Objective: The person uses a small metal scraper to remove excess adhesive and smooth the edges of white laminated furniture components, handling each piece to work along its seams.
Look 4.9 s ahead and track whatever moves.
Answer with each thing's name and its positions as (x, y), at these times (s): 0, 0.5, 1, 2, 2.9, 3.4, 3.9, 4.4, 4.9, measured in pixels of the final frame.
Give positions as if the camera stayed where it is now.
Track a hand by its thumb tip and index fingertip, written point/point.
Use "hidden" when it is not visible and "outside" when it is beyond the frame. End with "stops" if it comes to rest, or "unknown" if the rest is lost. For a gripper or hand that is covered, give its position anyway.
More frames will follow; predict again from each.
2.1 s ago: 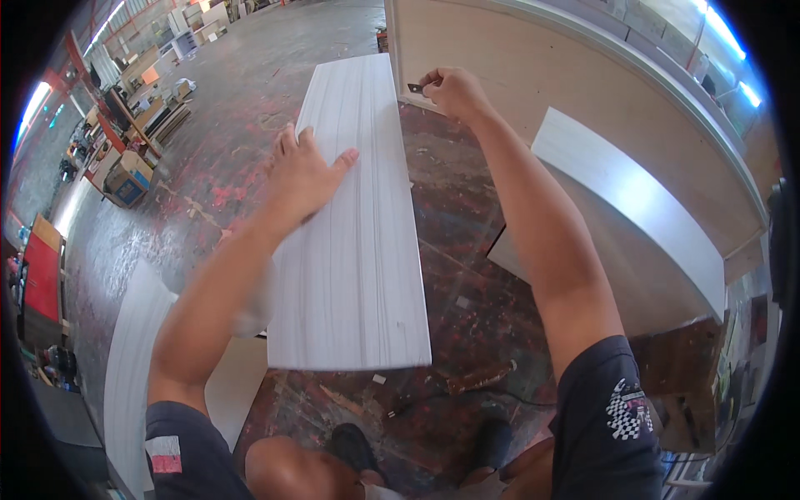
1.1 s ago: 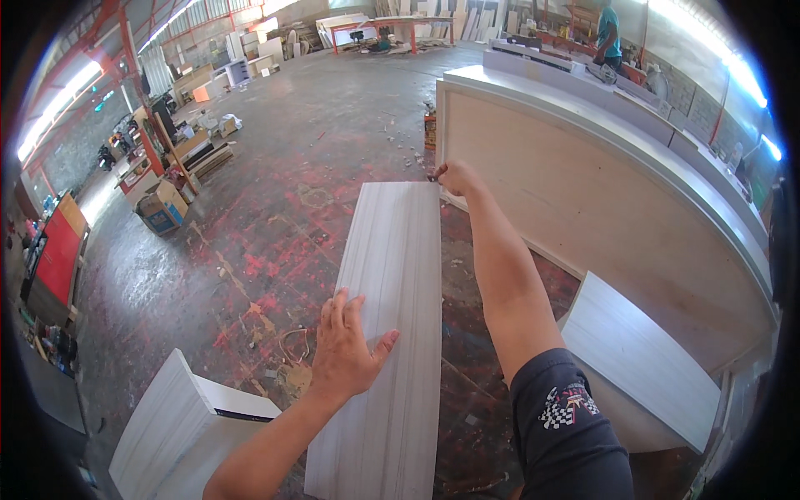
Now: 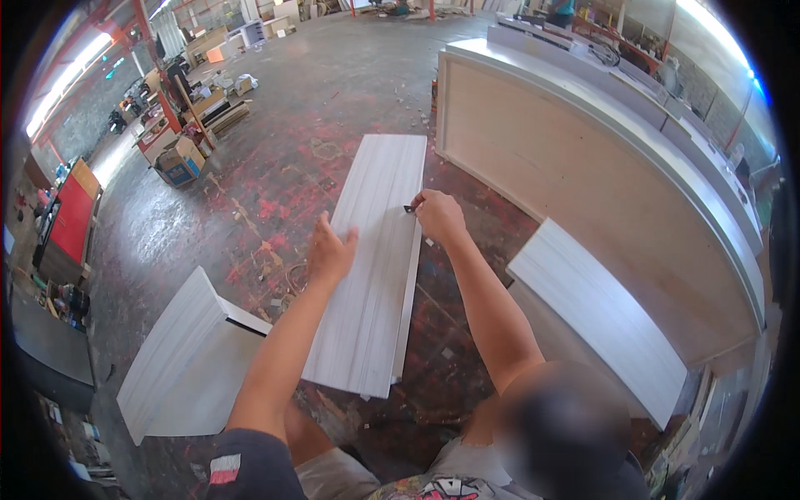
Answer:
small metal scraper blade: (410, 209) (392, 332) (362, 408) (473, 199) (468, 193) (461, 206) (395, 258) (335, 356) (305, 416)
white laminated drawer: (372, 250) (372, 254) (380, 262) (373, 284) (369, 283) (371, 282) (352, 291) (344, 302) (352, 302)
left hand: (353, 228)/(323, 213) (353, 218)/(333, 204) (366, 219)/(347, 201) (329, 257)/(324, 234) (326, 256)/(321, 233) (328, 258)/(322, 234) (322, 253)/(314, 234) (335, 242)/(322, 221) (343, 244)/(328, 223)
right hand: (422, 208)/(415, 204) (406, 335)/(403, 328) (377, 406)/(375, 398) (478, 200)/(481, 196) (468, 199)/(470, 194) (458, 212)/(460, 207) (397, 267)/(399, 260) (338, 366)/(344, 356) (315, 419)/(317, 415)

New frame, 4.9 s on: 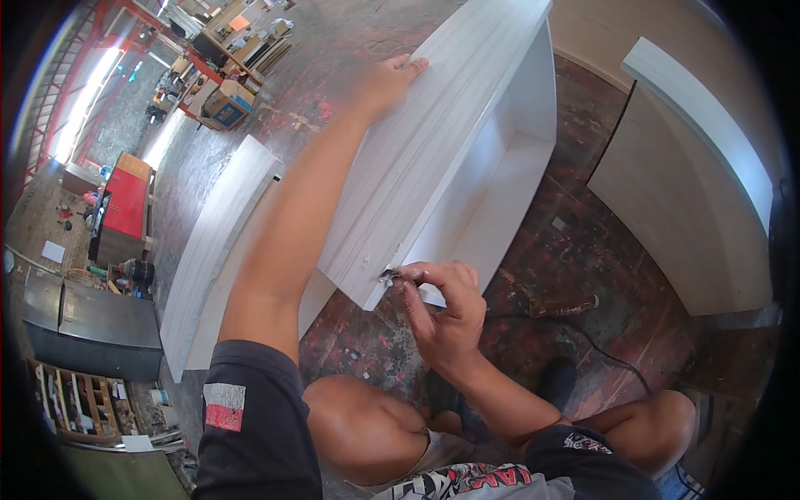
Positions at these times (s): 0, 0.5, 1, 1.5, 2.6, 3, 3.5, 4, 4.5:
small metal scraper blade: (390, 275) (382, 295) (390, 302) (386, 316) (540, 230) (568, 233) (577, 132) (513, 234) (593, 171)
white laminated drawer: (444, 144) (445, 148) (447, 151) (448, 154) (449, 94) (468, 92) (467, 90) (459, 111) (456, 107)
right hand: (405, 283)/(410, 269) (397, 302)/(401, 288) (398, 313)/(409, 300) (396, 325)/(408, 311) (538, 235)/(543, 227) (551, 220)/(560, 233) (552, 130)/(578, 123) (485, 229)/(537, 205) (606, 164)/(590, 165)

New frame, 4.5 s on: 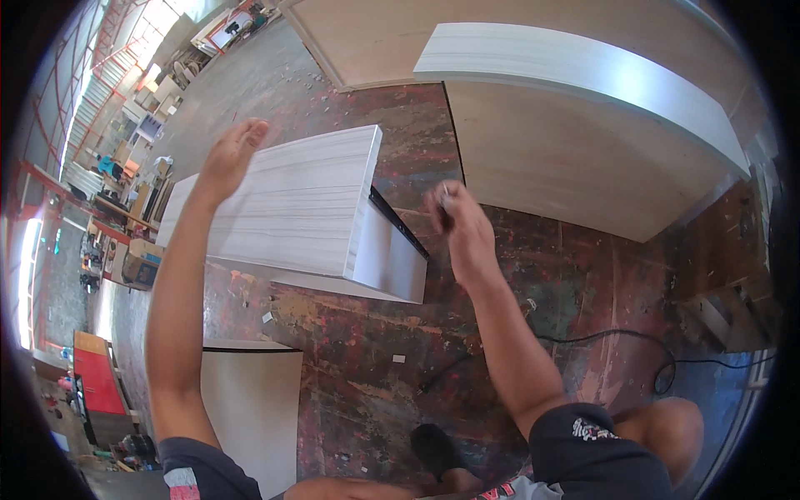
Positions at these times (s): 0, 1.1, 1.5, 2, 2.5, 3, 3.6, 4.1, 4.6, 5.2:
small metal scraper blade: (442, 206) (380, 128) (380, 132) (365, 206) (354, 257) (351, 262) (357, 253) (396, 260) (392, 104) (389, 110)
left hand: (268, 129)/(262, 130) (298, 135)/(290, 139) (300, 134)/(291, 138) (301, 132)/(294, 137) (299, 133)/(293, 137) (298, 132)/(291, 136) (298, 133)/(291, 137) (271, 135)/(264, 127) (373, 283)/(335, 270) (381, 262)/(356, 261)
right hand: (453, 190)/(438, 201) (385, 134)/(385, 129) (384, 137)/(385, 132) (367, 220)/(368, 208) (361, 256)/(366, 242) (360, 261)/(363, 247) (358, 268)/(361, 257) (377, 266)/(400, 246) (403, 104)/(402, 95) (399, 111)/(400, 106)

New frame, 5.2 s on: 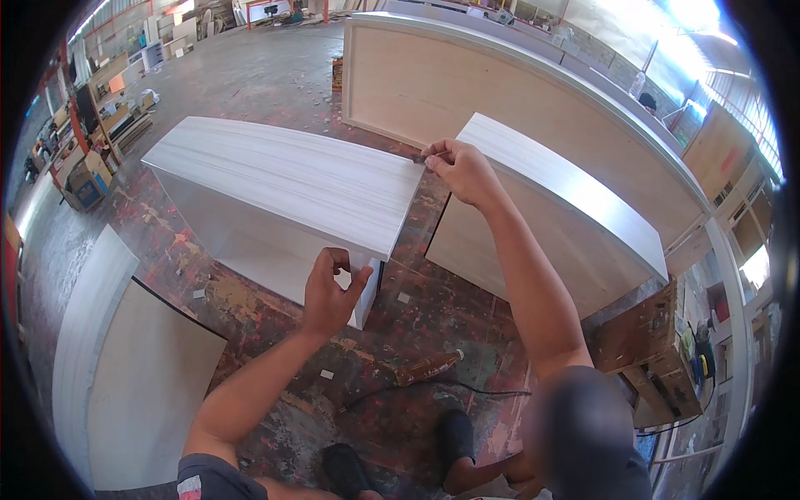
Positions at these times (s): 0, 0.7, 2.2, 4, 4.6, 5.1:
small metal scraper blade: (420, 159) (395, 211) (429, 215) (372, 123) (330, 189) (306, 240)
white laminated drawer: (290, 194) (287, 197) (270, 273) (249, 256) (245, 261) (242, 265)
left hand: (370, 271)/(346, 263) (369, 272)/(348, 262) (156, 346)/(158, 327) (148, 329)/(133, 310) unknown
right hand: (428, 164)/(427, 160) (412, 213)/(412, 206) (419, 225)/(417, 225) (372, 130)/(373, 126) (334, 199)/(334, 191) (313, 250)/(314, 236)

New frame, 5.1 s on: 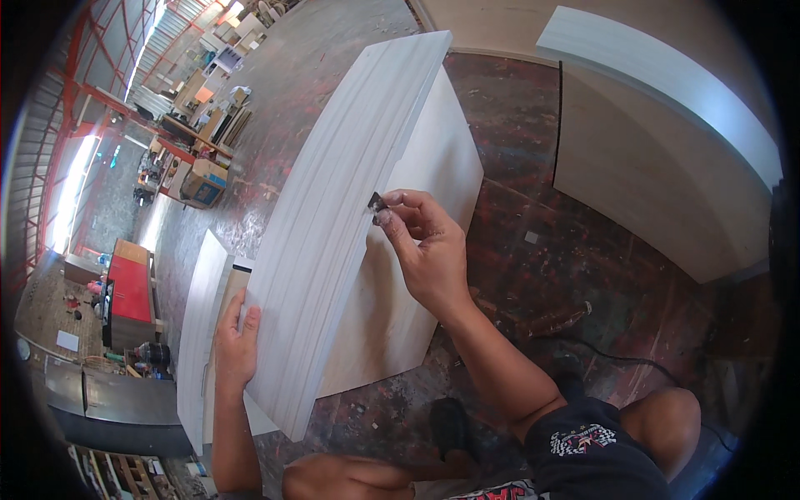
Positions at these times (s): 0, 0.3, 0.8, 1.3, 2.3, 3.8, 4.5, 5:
small metal scraper blade: (378, 204) (365, 252) (363, 260) (322, 398) (317, 437) (326, 436) (512, 140) (463, 24)
white laminated drawer: (350, 225) (351, 222) (342, 234) (344, 270) (344, 282) hidden (359, 239) (357, 237)
right hand: (386, 214)/(387, 198) (373, 260)/(375, 244) (370, 274)/(373, 254) (333, 404)/(329, 392) (326, 439)/(326, 429) (326, 448)/(331, 435) (490, 152)/(503, 139) (471, 23)/(471, 21)

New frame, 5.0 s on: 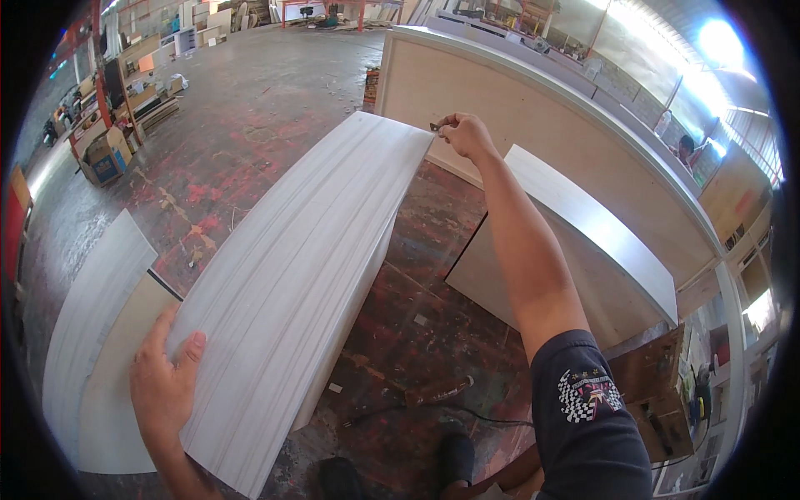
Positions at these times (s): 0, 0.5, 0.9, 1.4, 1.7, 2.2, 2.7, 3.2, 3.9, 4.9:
small metal scraper blade: (435, 127) (435, 128) (434, 131) (410, 170) (369, 242) (295, 390) (261, 469) (256, 469) (355, 259) hidden
white laminated drawer: (306, 281) (307, 278) (305, 283) (295, 287) (283, 297) (274, 317) (275, 327) (278, 318) (222, 355) (162, 447)
left hand: (199, 333)/(172, 311) (201, 335)/(172, 313) (202, 336)/(174, 311) (205, 334)/(176, 305) (206, 333)/(176, 306) (208, 331)/(175, 304) (212, 328)/(181, 300) (213, 327)/(183, 287) (123, 467)/(101, 420) (190, 489)/(123, 375)
right hand: (443, 130)/(441, 127) (440, 132)/(437, 131) (439, 134)/(435, 133) (422, 172)/(422, 168) (388, 244)/(389, 234) (320, 392)/(315, 379) (286, 481)/(275, 473) (294, 461)/(277, 454) (352, 258)/(359, 259) (258, 456)/(241, 425)

